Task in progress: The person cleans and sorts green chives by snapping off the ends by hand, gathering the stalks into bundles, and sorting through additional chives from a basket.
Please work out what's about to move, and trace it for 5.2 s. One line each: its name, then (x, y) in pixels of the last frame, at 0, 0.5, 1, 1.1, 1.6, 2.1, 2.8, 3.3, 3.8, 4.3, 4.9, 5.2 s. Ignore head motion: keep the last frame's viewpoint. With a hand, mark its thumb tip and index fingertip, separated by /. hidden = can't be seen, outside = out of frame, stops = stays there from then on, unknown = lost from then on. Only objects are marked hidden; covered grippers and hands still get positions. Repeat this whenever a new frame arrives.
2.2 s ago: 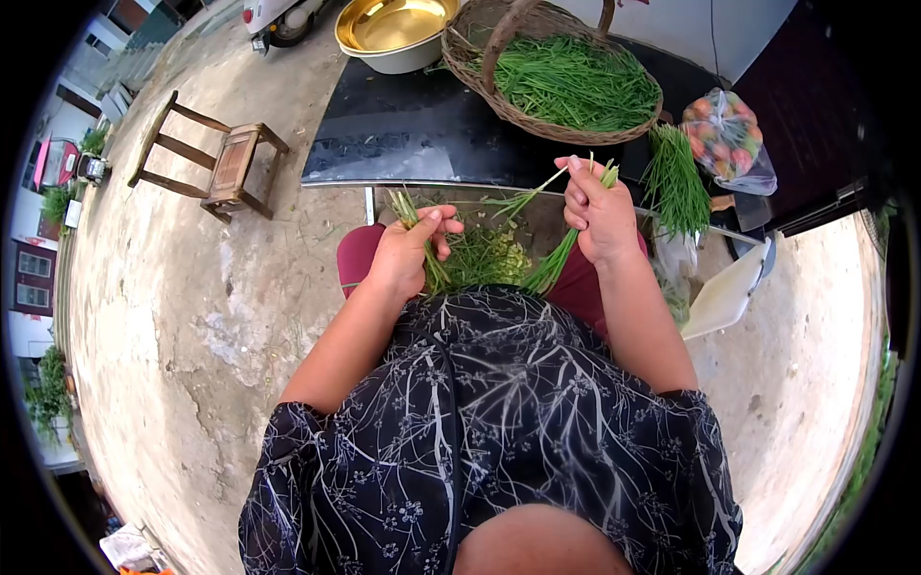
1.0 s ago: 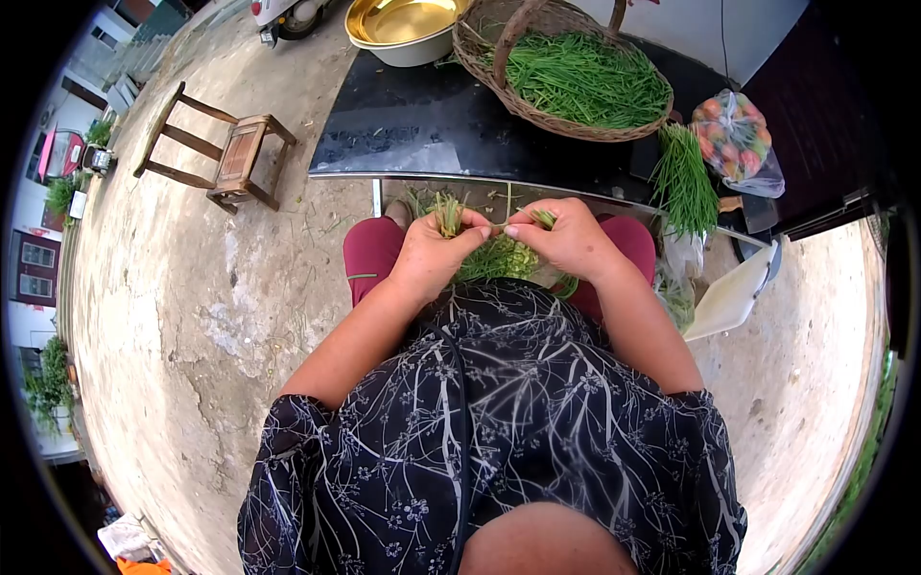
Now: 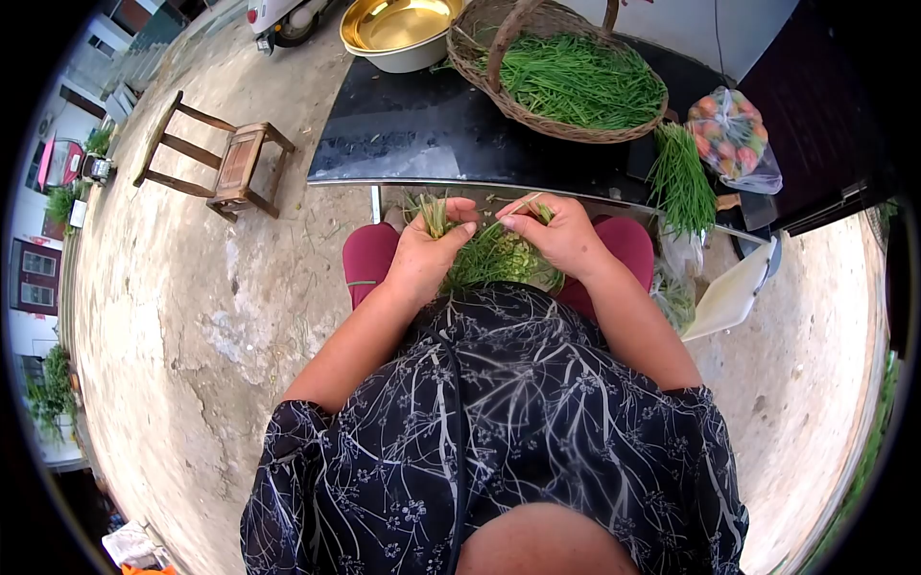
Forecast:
bunch of untrimmed chives: (435, 221) (453, 234) (444, 226) (449, 229) (449, 226) (446, 224) (445, 222) (446, 229) (433, 223) (461, 232) (412, 241) (427, 243)
bunch of cleaned green chives: (544, 216) (547, 218) (549, 215) (541, 218) (550, 223) (560, 215) (560, 216) (589, 228) (554, 234) (517, 217) (582, 238) (581, 242)
left hand: (473, 223)/(472, 208) (485, 242)/(481, 241) (482, 234)/(482, 234) (488, 236)/(488, 236) (483, 236)/(487, 246) (481, 231)/(485, 240) (482, 229)/(487, 231) (481, 241)/(485, 241) (463, 224)/(463, 195) (490, 245)/(496, 235) (373, 194)/(384, 195) (431, 200)/(426, 215)
right hand: (507, 221)/(504, 218) (516, 222)/(521, 219) (506, 223)/(507, 217) (496, 224)/(496, 221) (508, 230)/(507, 230) (532, 221)/(539, 228) (518, 229)/(509, 204) (623, 147)/(599, 155) (557, 181)/(539, 204) (477, 220)/(480, 221) (610, 158)/(604, 160) (577, 168)/(572, 170)

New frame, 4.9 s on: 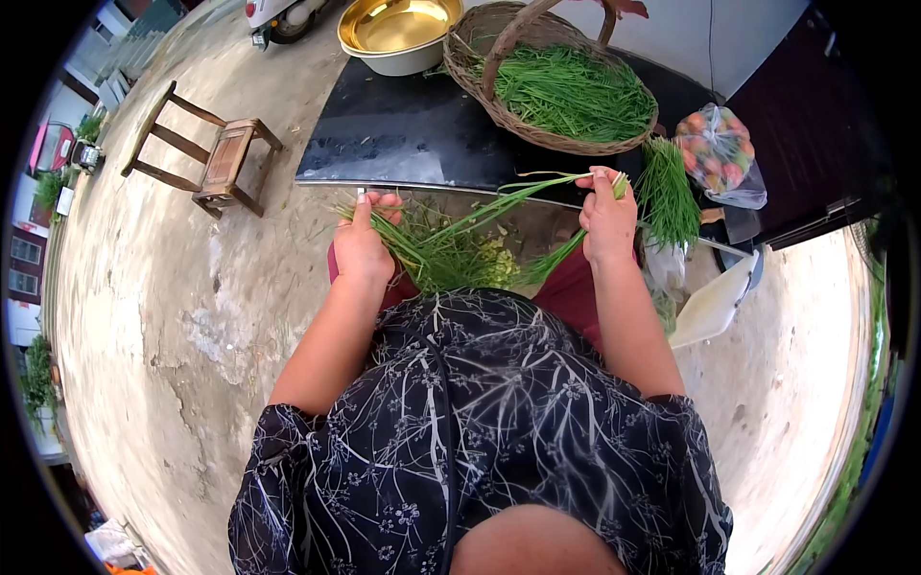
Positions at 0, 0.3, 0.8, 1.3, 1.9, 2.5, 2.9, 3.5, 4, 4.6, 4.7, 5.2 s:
bunch of untrimmed chives: (400, 244) (416, 246) (443, 235) (439, 232) (441, 235) (437, 233) (448, 239) (407, 248) (449, 241) (412, 248) (404, 251) (450, 232)
bunch of cleaned green chives: (568, 247) (568, 251) (530, 225) (542, 223) (538, 228) (536, 228) (548, 250) (577, 220) (506, 231) (555, 260) (566, 257) (537, 222)
left hand: (363, 195)/(374, 197) (423, 204)/(416, 219) (478, 243)/(476, 236) (477, 242)/(478, 241) (478, 245)/(481, 255) (474, 246)/(477, 255) (482, 256)/(486, 256) (423, 214)/(430, 209) (480, 255)/(490, 233) (400, 204)/(414, 199) (367, 201)/(378, 193) (483, 246)/(479, 241)
right hand: (600, 170)/(594, 172) (568, 179)/(562, 181) (490, 225)/(490, 224) (503, 224)/(503, 207) (497, 231)/(498, 232) (519, 234)/(516, 228) (540, 187)/(527, 201) (636, 186)/(609, 192) (467, 234)/(463, 229) (544, 185)/(540, 185) (558, 181)/(554, 180) (501, 214)/(499, 217)

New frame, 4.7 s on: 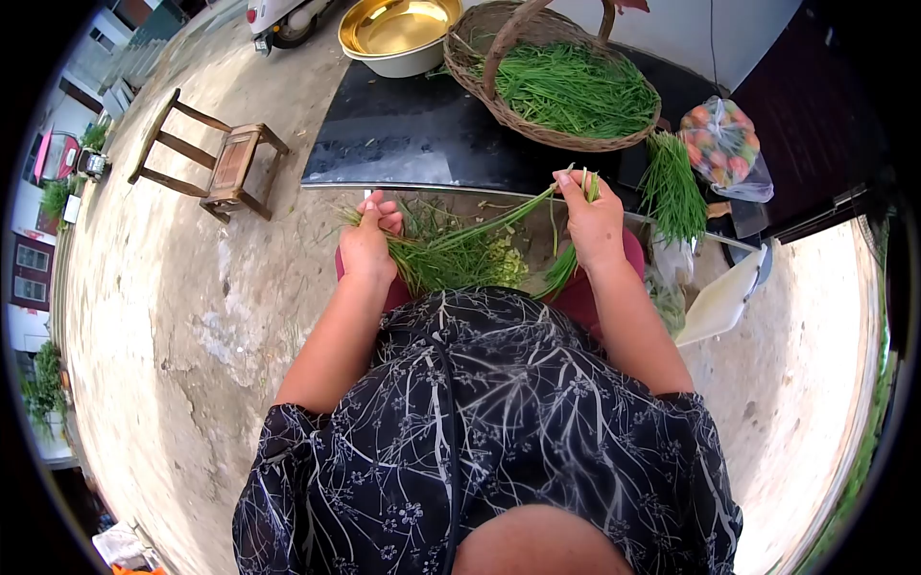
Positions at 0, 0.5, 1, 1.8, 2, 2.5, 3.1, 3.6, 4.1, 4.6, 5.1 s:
bunch of untrimmed chives: (409, 252) (454, 232) (441, 231) (445, 239) (447, 241) (444, 233) (440, 237) (419, 229) (455, 243) (452, 250) (443, 253)
bunch of cleaned green chives: (570, 254) (539, 219) (569, 252) (526, 227) (530, 227) (540, 225) (596, 227) (592, 217) (502, 235) (520, 223) (536, 218)
left hand: (371, 203)/(382, 195) (486, 245)/(483, 240) (477, 242)/(475, 240) (479, 242)/(480, 239) (477, 247)/(478, 243) (482, 242)/(484, 242) (467, 248)/(473, 252) (446, 225)/(454, 199) (480, 261)/(491, 244) (477, 235)/(488, 238) (458, 218)/(468, 221)
right hand: (560, 178)/(557, 177) (503, 212)/(502, 216) (559, 180)/(558, 187) (495, 234)/(501, 232) (501, 237)/(509, 237) (502, 226)/(495, 216) (661, 157)/(640, 158) (630, 163)/(606, 178) (472, 238)/(461, 226) (486, 223)/(483, 223) (500, 213)/(500, 217)

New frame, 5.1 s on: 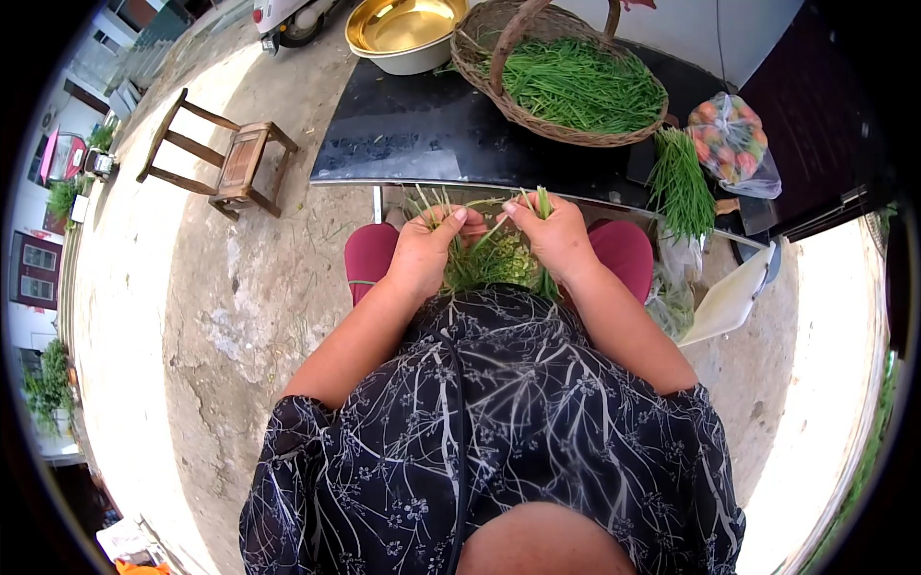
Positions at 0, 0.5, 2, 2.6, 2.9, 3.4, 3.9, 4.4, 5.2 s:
bunch of untrimmed chives: (452, 247) (427, 243) (456, 232) (454, 228) (450, 226) (448, 228) (459, 232) (451, 230) (461, 236)
bunch of cleaned green chives: (544, 213) (573, 254) (541, 218) (567, 230) (567, 207) (554, 219) (554, 232) (599, 227) (534, 216)
left hand: (466, 213)/(476, 215) (426, 199)/(419, 197) (492, 235)/(491, 236) (486, 237)/(491, 247) (481, 234)/(487, 243) (480, 228)/(487, 236) (493, 239)/(497, 242) (479, 243)/(484, 249) (488, 248)/(497, 200)
right hand: (508, 208)/(508, 212) (567, 177)/(568, 190) (499, 223)/(504, 225) (534, 203)/(534, 202) (545, 219)/(557, 219) (533, 232)/(529, 218) (512, 215)/(503, 205) (658, 148)/(632, 150) (497, 220)/(493, 212)

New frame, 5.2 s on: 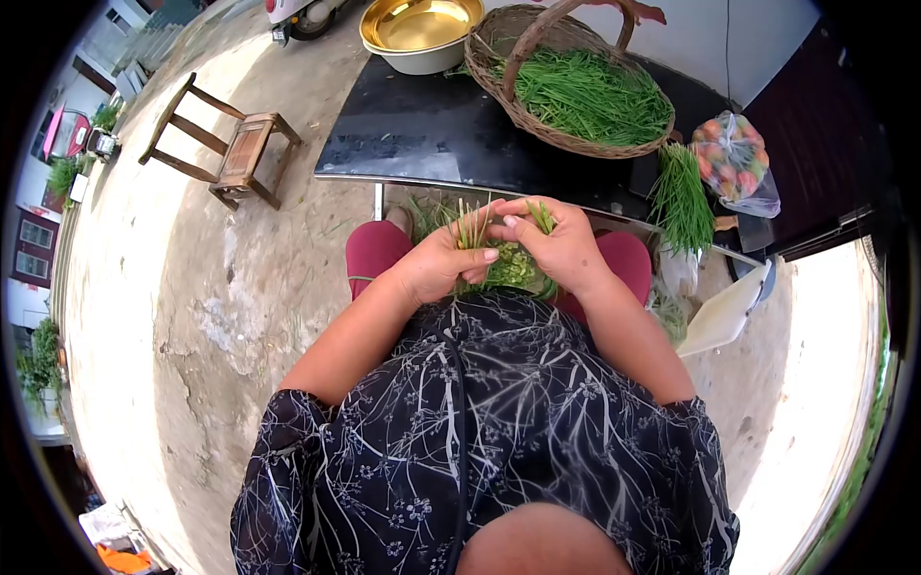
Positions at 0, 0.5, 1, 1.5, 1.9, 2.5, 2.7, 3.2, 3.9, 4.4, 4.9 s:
bunch of untrimmed chives: (469, 237) (474, 236) (421, 246) (406, 240) (477, 234) (461, 230) (456, 231) (453, 232) (460, 236) (454, 234) (462, 236)
bunch of cleaned green chives: (543, 221) (539, 220) (588, 250) (609, 200) (577, 257) (543, 223) (575, 253) (557, 219) (545, 226) (590, 247) (570, 253)
left hand: (496, 250)/(506, 203) (502, 240)/(507, 256) (391, 192)/(402, 184) (375, 177)/(385, 165) (509, 245)/(508, 235) (499, 240)/(496, 240) (492, 242)/(488, 242) (488, 234)/(495, 238) (492, 240)/(492, 239) (491, 242)/(492, 241) (501, 245)/(503, 242)
right hand: (506, 223)/(501, 215) (499, 227)/(502, 224) (598, 175)/(598, 180) (590, 193)/(602, 197) (541, 198)/(549, 210) (511, 233)/(515, 234) (546, 201)/(548, 203) (530, 231)/(533, 228) (515, 234)/(520, 232) (559, 208)/(562, 211) (555, 188)/(543, 198)

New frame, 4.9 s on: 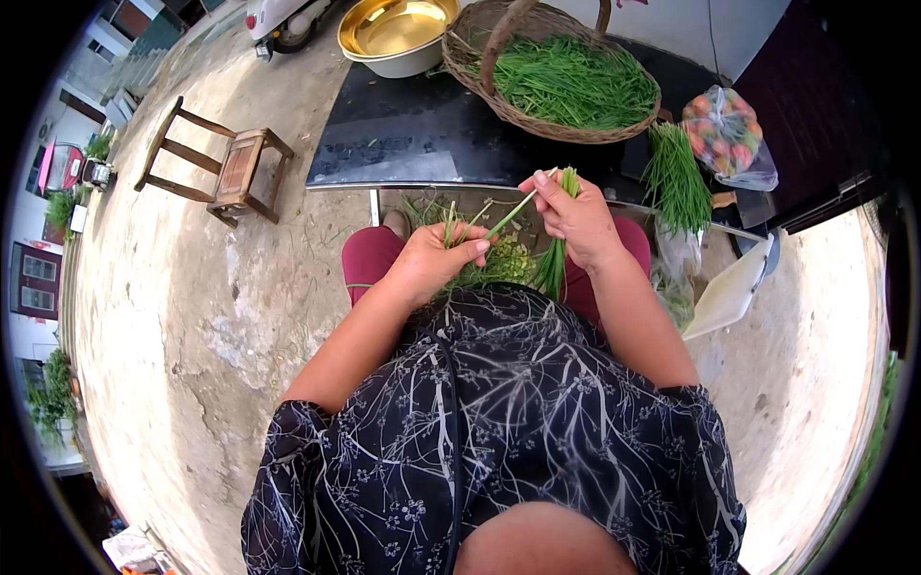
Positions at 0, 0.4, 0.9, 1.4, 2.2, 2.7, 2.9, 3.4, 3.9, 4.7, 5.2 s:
bunch of untrimmed chives: (449, 236) (440, 234) (422, 227) (453, 240) (435, 228) (465, 243) (446, 244) (395, 251) (455, 233) (446, 232) (442, 234)
bunch of cleaned green chives: (558, 244) (590, 227) (571, 215) (532, 221) (549, 231) (508, 218) (531, 229) (572, 240) (543, 250) (529, 219) (569, 245)
left hand: (489, 241)/(491, 238) (474, 240)/(475, 241) (450, 221)/(453, 199) (486, 243)/(500, 225) (466, 230)/(459, 197) (492, 253)/(502, 250) (472, 221)/(491, 223) (360, 198)/(364, 183) (492, 238)/(490, 230) (485, 232)/(487, 233) (480, 241)/(478, 243)
right hand: (537, 179)/(526, 190) (635, 147)/(615, 150) (594, 165)/(575, 178) (497, 201)/(494, 204) (564, 169)/(545, 179) (475, 228)/(471, 227) (498, 200)/(497, 201) (586, 158)/(584, 161) (524, 185)/(526, 190) (491, 223)/(492, 217) (558, 170)/(554, 177)

